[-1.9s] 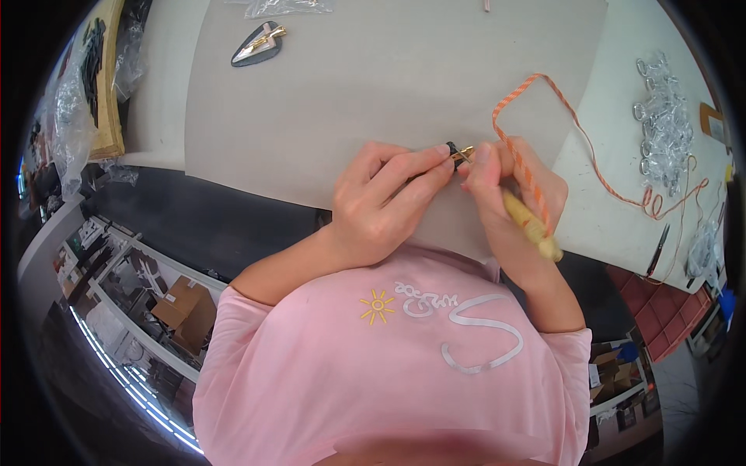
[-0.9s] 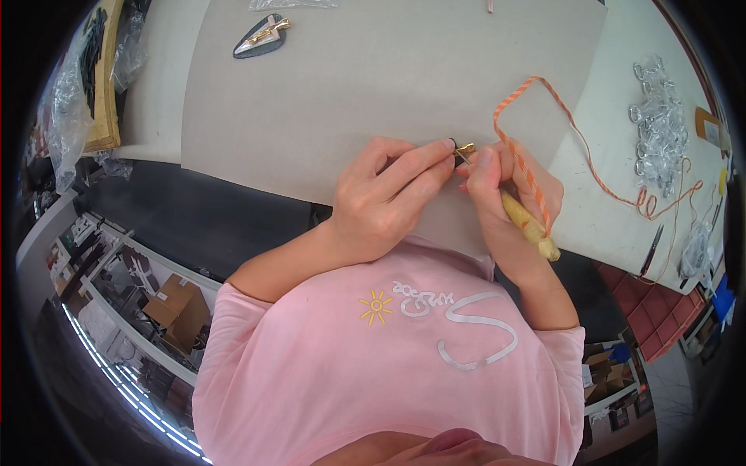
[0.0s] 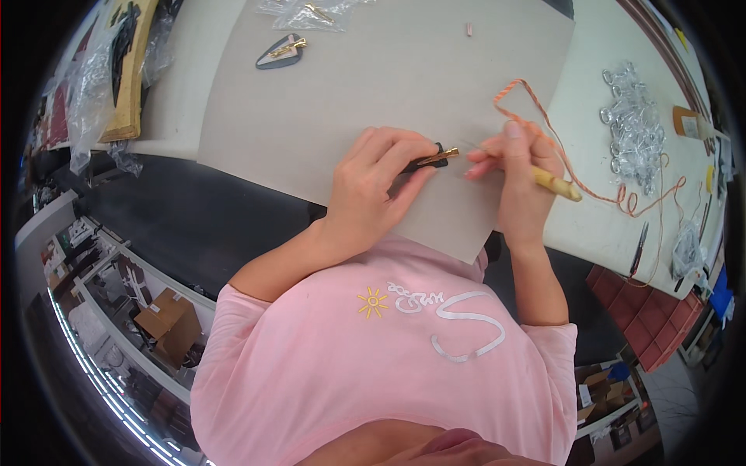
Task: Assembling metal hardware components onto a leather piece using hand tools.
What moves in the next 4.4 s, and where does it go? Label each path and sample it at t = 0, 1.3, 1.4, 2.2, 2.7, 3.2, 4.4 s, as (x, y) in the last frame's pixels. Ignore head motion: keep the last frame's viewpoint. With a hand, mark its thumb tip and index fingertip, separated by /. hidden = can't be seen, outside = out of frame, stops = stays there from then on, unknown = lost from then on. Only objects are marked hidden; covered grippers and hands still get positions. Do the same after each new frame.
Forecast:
black leather piece with gold clip: (431, 160) (403, 106) (420, 119) (448, 109) (440, 101) (429, 98) (422, 101)
wooden-handled awl with orange cord: (540, 177) (652, 265) (634, 260) (581, 198) (497, 201) (482, 185) (512, 162)
left hand: (424, 169)/(429, 152) (406, 104)/(410, 92) (414, 109)/(422, 95) (444, 106)/(446, 104) (415, 88)/(427, 99) (404, 79)/(418, 88) (393, 77)/(410, 90)
right hand: (504, 126)/(488, 139) (642, 241)/(629, 216) (610, 207)/(604, 144) (572, 105)/(534, 59) (456, 119)/(465, 95) (434, 127)/(451, 105) (456, 95)/(436, 98)

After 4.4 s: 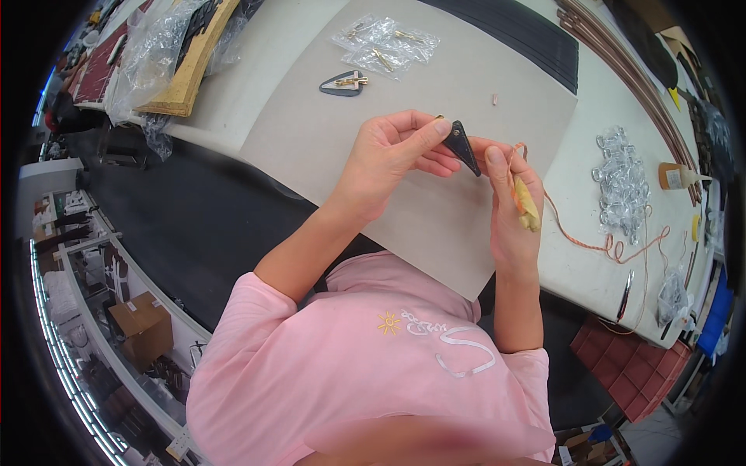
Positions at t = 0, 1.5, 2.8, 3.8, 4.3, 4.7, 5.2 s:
black leather piece with gold clip: (460, 146) (465, 136) (442, 212) (451, 211) stops
wooden-handled awl with orange cord: (523, 198) (499, 199) (529, 229) (507, 226) (498, 236) stops
left hand: (443, 123)/(451, 137) (463, 118)/(462, 130) (422, 236)/(450, 214) (427, 234)/(448, 213) (432, 233)/(443, 210) (433, 234)/(444, 209) (436, 223)/(441, 205)
right hand: (488, 142)/(470, 145) (464, 161)/(475, 153) (513, 188)/(482, 205) (476, 204)/(469, 207) (470, 214)/(469, 209) stops

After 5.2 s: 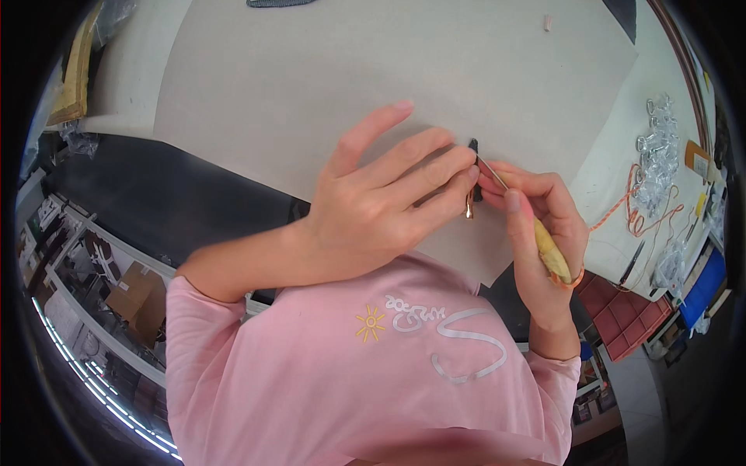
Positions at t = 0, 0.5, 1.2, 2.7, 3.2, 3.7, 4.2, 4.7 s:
black leather piece with gold clip: (474, 178) (473, 183) (472, 183) (473, 184) (472, 184) (472, 187) (477, 197) (471, 187)
wooden-handled awl with orange cord: (539, 233) (537, 232) (547, 226) (536, 235) (541, 230) (520, 245) (534, 246) (527, 242)
left hand: (453, 196)/(462, 174) (446, 202)/(460, 178) (444, 201)/(464, 175) (441, 197)/(463, 174) (442, 201)/(465, 173) (443, 200)/(464, 172) (428, 184)/(456, 171) (416, 201)/(465, 174)

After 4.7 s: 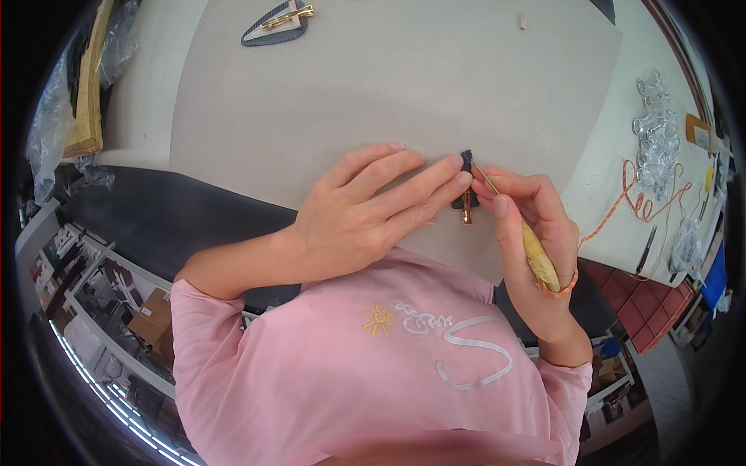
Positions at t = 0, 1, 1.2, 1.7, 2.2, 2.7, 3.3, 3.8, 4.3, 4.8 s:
wooden-handled awl with orange cord: (527, 238) (527, 236) (497, 243) (518, 250) (537, 239) (529, 240) (546, 214) (544, 219) (544, 220) (546, 214)
left hand: (417, 209)/(459, 178) (438, 216)/(452, 177) (433, 212)/(452, 176) (417, 188)/(459, 168) (423, 224)/(462, 197) (437, 224)/(455, 192) stops
right hand: (495, 199)/(491, 180) (491, 198)/(488, 182) (473, 209)/(480, 183) (494, 209)/(495, 185) (499, 198)/(495, 185) (493, 199)/(488, 186) (504, 177)/(488, 176) (505, 184)/(487, 178) stops

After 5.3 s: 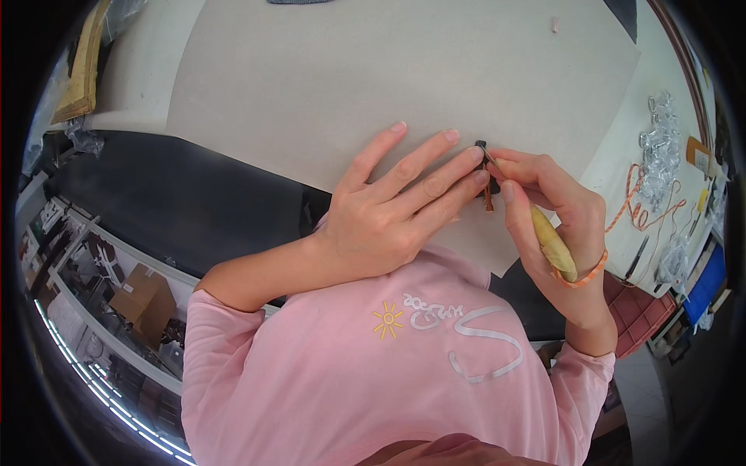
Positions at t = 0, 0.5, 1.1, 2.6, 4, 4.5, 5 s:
wooden-handled awl with orange cord: (541, 226) (525, 234) (551, 221) (560, 259) (547, 239) (531, 247) (544, 248)
left hand: (449, 205)/(477, 176) (452, 200)/(468, 172) (454, 211)/(478, 175) (504, 188)/(516, 168) (478, 149)/(499, 133) (478, 151)/(499, 129) (483, 152)/(502, 139)
right hand: (510, 185)/(504, 167) (498, 190)/(503, 177) (516, 176)/(509, 167) (538, 219)/(533, 189) (521, 190)/(512, 161) (508, 196)/(509, 169) (519, 199)/(515, 169)

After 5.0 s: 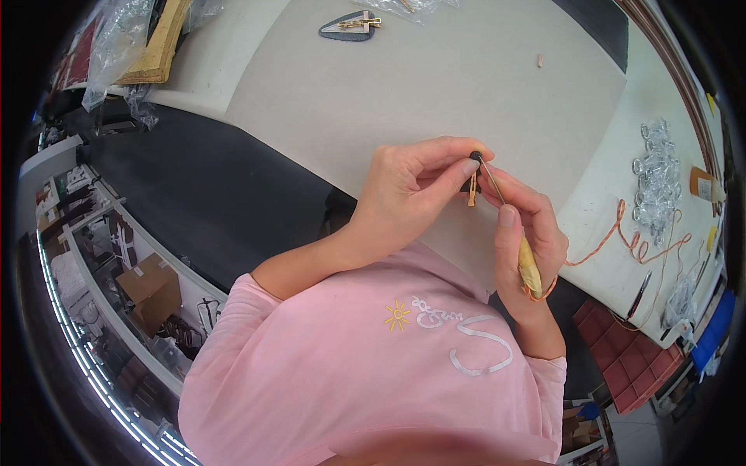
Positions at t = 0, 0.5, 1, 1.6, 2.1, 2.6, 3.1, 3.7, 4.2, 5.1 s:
black leather piece with gold clip: (472, 178) (470, 180) (469, 177) (473, 178) (473, 177) (470, 177) (470, 176) (468, 175) (462, 174) (453, 166)
wooden-handled awl with orange cord: (523, 250) (514, 249) (484, 245) (521, 247) (519, 250) (504, 250) (507, 249) (489, 247) (525, 245) (486, 240)
left hand: (469, 164)/(487, 156) (466, 165)/(484, 154) (463, 162)/(478, 154) (468, 161)/(484, 154) (468, 163)/(484, 156) (463, 161)/(481, 156) (464, 162)/(483, 153) (462, 159)/(480, 154) (454, 155)/(475, 148) (448, 150)/(468, 142)
right hand: (500, 205)/(496, 178) (489, 205)/(490, 179) (473, 199)/(478, 172) (504, 203)/(495, 175) (495, 203)/(494, 175) (486, 200)/(487, 175) (486, 202)/(491, 174) (479, 199)/(481, 171) (487, 201)/(489, 175) (466, 193)/(471, 167)

